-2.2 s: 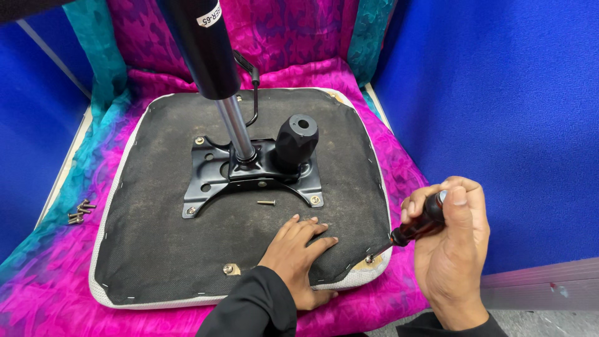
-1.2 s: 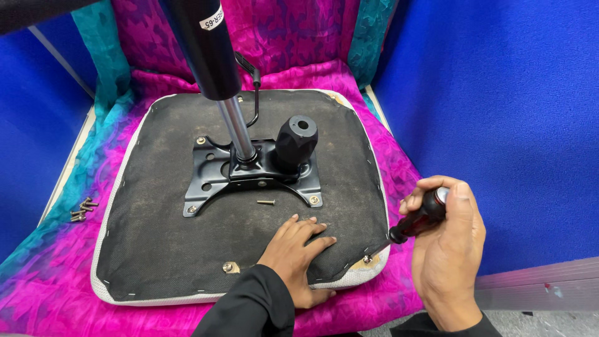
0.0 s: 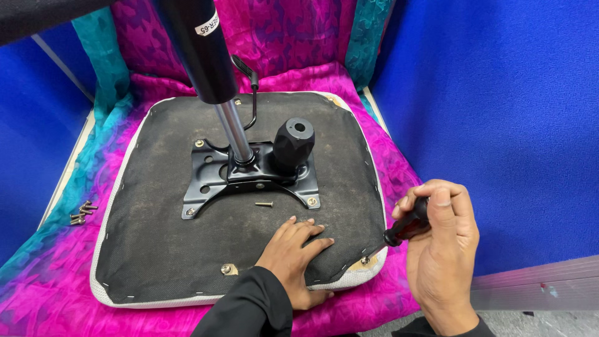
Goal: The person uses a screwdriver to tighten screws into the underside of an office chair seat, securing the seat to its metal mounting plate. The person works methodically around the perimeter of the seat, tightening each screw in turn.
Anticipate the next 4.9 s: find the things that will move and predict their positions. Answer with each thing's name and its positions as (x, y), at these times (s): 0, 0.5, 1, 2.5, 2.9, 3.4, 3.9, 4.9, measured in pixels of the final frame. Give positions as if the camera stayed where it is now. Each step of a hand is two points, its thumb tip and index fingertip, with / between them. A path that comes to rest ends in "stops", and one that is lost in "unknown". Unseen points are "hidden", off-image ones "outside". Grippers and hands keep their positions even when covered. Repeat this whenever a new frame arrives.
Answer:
right hand: (446, 193)/(422, 195) (458, 186)/(431, 183) (432, 185)/(419, 186) (421, 194)/(415, 181) (422, 201)/(423, 193) (431, 202)/(422, 192) (418, 200)/(416, 193) (445, 196)/(431, 185)

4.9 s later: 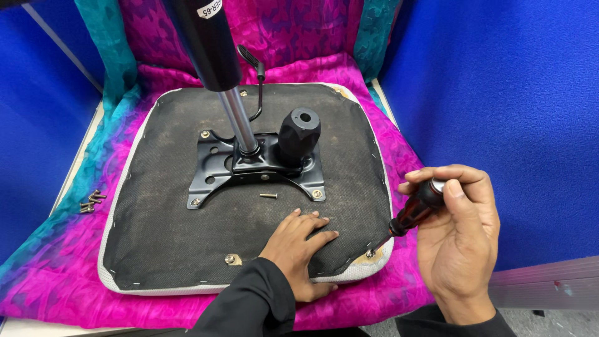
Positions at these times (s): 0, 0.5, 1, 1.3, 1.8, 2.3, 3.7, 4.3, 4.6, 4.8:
right hand: (454, 185)/(439, 174) (442, 181)/(434, 170) (422, 186)/(428, 180) (437, 179)/(426, 166) (422, 174)/(420, 167) (439, 179)/(425, 171) (430, 186)/(436, 175) (436, 186)/(436, 179) (456, 180)/(443, 172) (448, 184)/(446, 174)

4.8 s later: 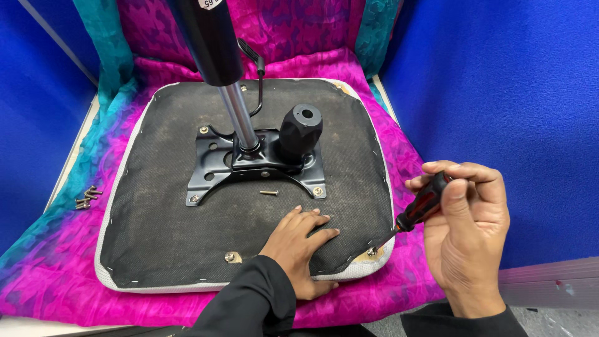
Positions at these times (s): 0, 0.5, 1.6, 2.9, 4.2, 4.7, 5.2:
black and red screwdriver: (416, 212) (415, 211) (407, 214) (407, 214) (406, 216) (416, 220) (437, 231)
left hand: (332, 286)/(336, 230) (332, 286)/(336, 230) (332, 285)/(336, 229) (332, 283)/(334, 228) (332, 283)/(335, 229) (331, 283)/(335, 229) (337, 272)/(336, 225)
right hand: (456, 182)/(454, 173) (466, 178)/(455, 168) (425, 192)/(433, 184) (451, 183)/(436, 177) (453, 190)/(439, 191) (470, 183)/(447, 188) (515, 209)/(488, 221)

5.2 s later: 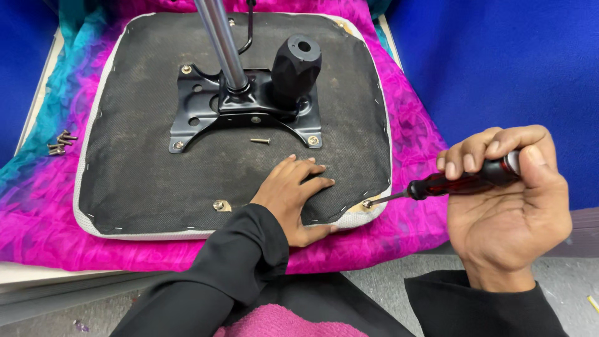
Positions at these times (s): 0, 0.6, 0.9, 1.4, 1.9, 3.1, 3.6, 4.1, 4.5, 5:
black and red screwdriver: (440, 184) (436, 185) (432, 184) (430, 181) (426, 171) (421, 173) (423, 175) (430, 179) (431, 177) (437, 175)
left hand: (329, 228)/(330, 181) (367, 213)/(367, 204) (371, 217)/(368, 204) (373, 217)/(368, 205) (372, 216)/(367, 203) (369, 214)/(366, 205) (371, 215)/(368, 205) (376, 219)/(373, 202) stops
right hand: (530, 160)/(497, 174) (521, 117)/(475, 162) (537, 125)/(456, 169) (548, 136)/(455, 154) (514, 135)/(454, 127) (462, 156)/(456, 133) (460, 160)/(464, 148) (480, 168)/(471, 155) (494, 161)/(476, 148) (509, 152)/(481, 128)

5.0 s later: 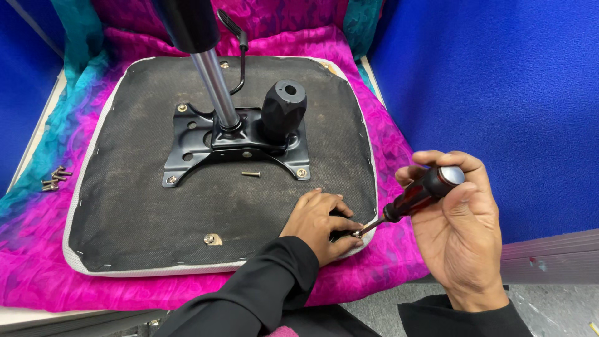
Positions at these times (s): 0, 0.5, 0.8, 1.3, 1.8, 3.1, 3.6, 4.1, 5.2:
right hand: (467, 181)/(443, 159) (450, 199)/(438, 179) (460, 189)/(437, 171) (463, 186)/(442, 171) (443, 198)/(436, 177) (459, 189)/(434, 168) (458, 193)/(438, 173) (457, 194)/(441, 177) (463, 187)/(437, 172)

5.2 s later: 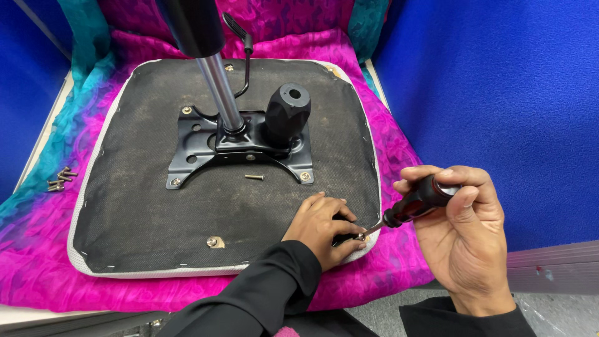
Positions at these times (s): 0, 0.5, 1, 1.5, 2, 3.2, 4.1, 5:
left hand: (362, 247)/(359, 233) (361, 245)/(359, 231) (358, 242)/(357, 230) (357, 239)/(355, 228) (356, 241)/(353, 228) (360, 242)/(352, 229) (345, 233)/(349, 225) (306, 208)/(311, 200)
right hand: (469, 193)/(443, 177) (458, 198)/(444, 168) (435, 204)/(433, 179) (454, 189)/(439, 155) (444, 199)/(425, 169) (461, 190)/(432, 180) (475, 179)/(446, 175) (445, 174)/(442, 176)

